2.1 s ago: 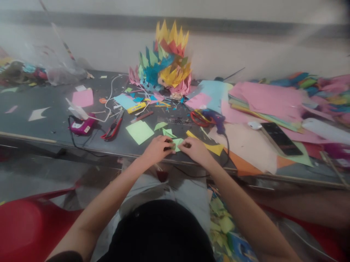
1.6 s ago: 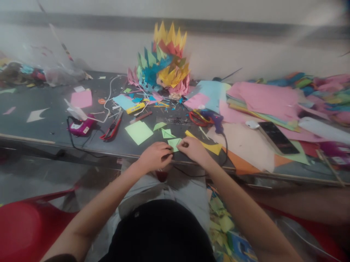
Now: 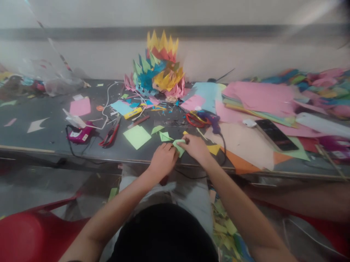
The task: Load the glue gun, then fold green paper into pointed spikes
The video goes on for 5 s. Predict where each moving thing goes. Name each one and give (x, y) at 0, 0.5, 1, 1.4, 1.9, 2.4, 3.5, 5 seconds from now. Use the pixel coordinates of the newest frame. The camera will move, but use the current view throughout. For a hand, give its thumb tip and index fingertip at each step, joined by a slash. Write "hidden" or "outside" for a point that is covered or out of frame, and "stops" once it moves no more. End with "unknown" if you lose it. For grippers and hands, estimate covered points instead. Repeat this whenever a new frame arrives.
light green folded paper: (179, 146) (180, 145) (178, 147) (179, 149) (178, 150) (181, 150) (182, 153) (184, 155)
left hand: (177, 153)/(176, 152) (182, 151)/(177, 148) (181, 151)/(177, 149) (181, 152)/(178, 146) (181, 152)/(177, 145) (181, 145)/(179, 145) (177, 147)/(180, 149) (182, 157)/(183, 150)
right hand: (179, 143)/(183, 144) (181, 141)/(180, 141) (181, 148)/(176, 147) (181, 149)/(176, 148) (181, 147)/(177, 148) (186, 146)/(185, 145) (186, 147)/(182, 146) (185, 148)/(181, 146)

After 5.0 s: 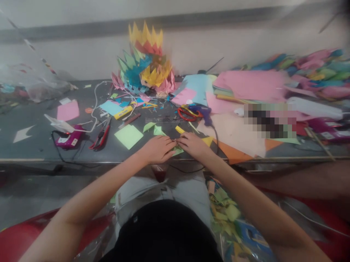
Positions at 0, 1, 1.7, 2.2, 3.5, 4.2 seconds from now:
left hand: (174, 152)/(176, 145) (168, 150)/(168, 150) (174, 151)/(173, 148) (172, 152)/(171, 147) (169, 149)/(172, 150) (177, 155)/(176, 155)
right hand: (177, 143)/(174, 142) (178, 143)/(174, 142) (177, 146)/(174, 145) (179, 157)/(173, 149) (176, 152)/(176, 150) (180, 150)/(182, 153)

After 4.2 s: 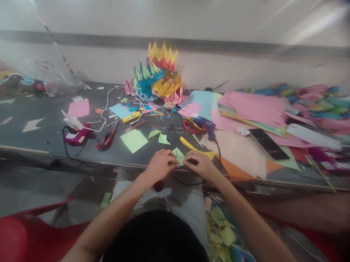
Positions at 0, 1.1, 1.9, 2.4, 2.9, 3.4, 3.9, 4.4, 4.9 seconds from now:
light green folded paper: (178, 156) (178, 157) (176, 154) (173, 163) (173, 161) (173, 162) (173, 162) (173, 162) (171, 156)
left hand: (179, 165)/(178, 165) (173, 168)/(179, 164) (179, 153)/(175, 160) (169, 157)/(170, 157) (168, 155)/(170, 154) (167, 156)/(171, 155) (166, 156)/(170, 156) (166, 158)/(170, 155) (164, 153)/(170, 147)
right hand: (183, 161)/(184, 163) (187, 161)/(186, 160) (177, 159)/(176, 154) (178, 156)/(176, 156) (177, 154)/(172, 154) (178, 156)/(173, 157) (178, 156)/(172, 157) (183, 155)/(177, 155) (180, 161)/(177, 162)

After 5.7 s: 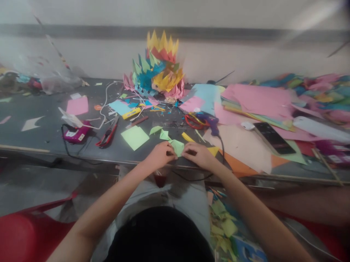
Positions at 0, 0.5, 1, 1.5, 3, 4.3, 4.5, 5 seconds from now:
light green folded paper: (177, 148) (178, 147) (174, 148) (177, 149) (176, 160) stops
left hand: (177, 157)/(176, 158) (175, 157)/(176, 158) (177, 166)/(176, 162) (167, 153)/(178, 152) (171, 152)/(172, 149) (172, 152)/(173, 153) stops
right hand: (182, 154)/(183, 156) (181, 153)/(183, 155) (182, 155)/(183, 152) (184, 151)/(184, 150) (178, 148)/(175, 148) (182, 156)/(176, 156) stops

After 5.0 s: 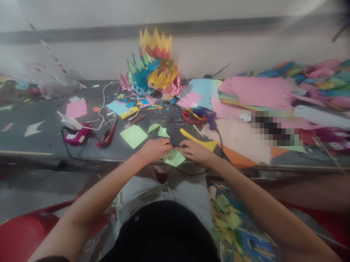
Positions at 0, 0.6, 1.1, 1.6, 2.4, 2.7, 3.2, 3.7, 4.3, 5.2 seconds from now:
right hand: (180, 152)/(174, 151) (184, 153)/(180, 152) (181, 150)/(178, 151) (181, 153)/(177, 152) (184, 152)/(181, 153) (180, 150)/(182, 151) (180, 150)/(180, 151) (177, 147)/(176, 150) (178, 150)/(180, 154) (174, 149)/(170, 148)

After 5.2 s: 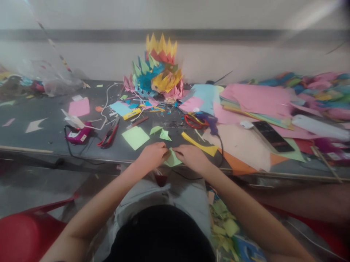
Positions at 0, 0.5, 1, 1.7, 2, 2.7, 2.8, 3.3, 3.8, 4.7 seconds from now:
light green folded paper: (173, 159) (172, 158) (173, 158) (171, 150) (170, 149) (169, 149) (170, 149) (171, 148) (170, 148) (171, 153)
left hand: (169, 153)/(166, 154) (164, 160)/(165, 157) (166, 162)/(166, 163) (168, 170)/(172, 159) (170, 174)/(172, 159) (172, 175)/(173, 158) (172, 174)/(173, 158) (166, 151)/(167, 150) (164, 148)/(163, 143) (162, 151)/(170, 150)
right hand: (175, 153)/(171, 151) (174, 152)/(170, 150) (174, 152)/(170, 151) (172, 144)/(168, 143) (179, 155)/(174, 153) (174, 152)/(171, 152) (175, 154)/(172, 154) (176, 152)/(172, 149) (176, 150)/(173, 142) (180, 152)/(171, 151)

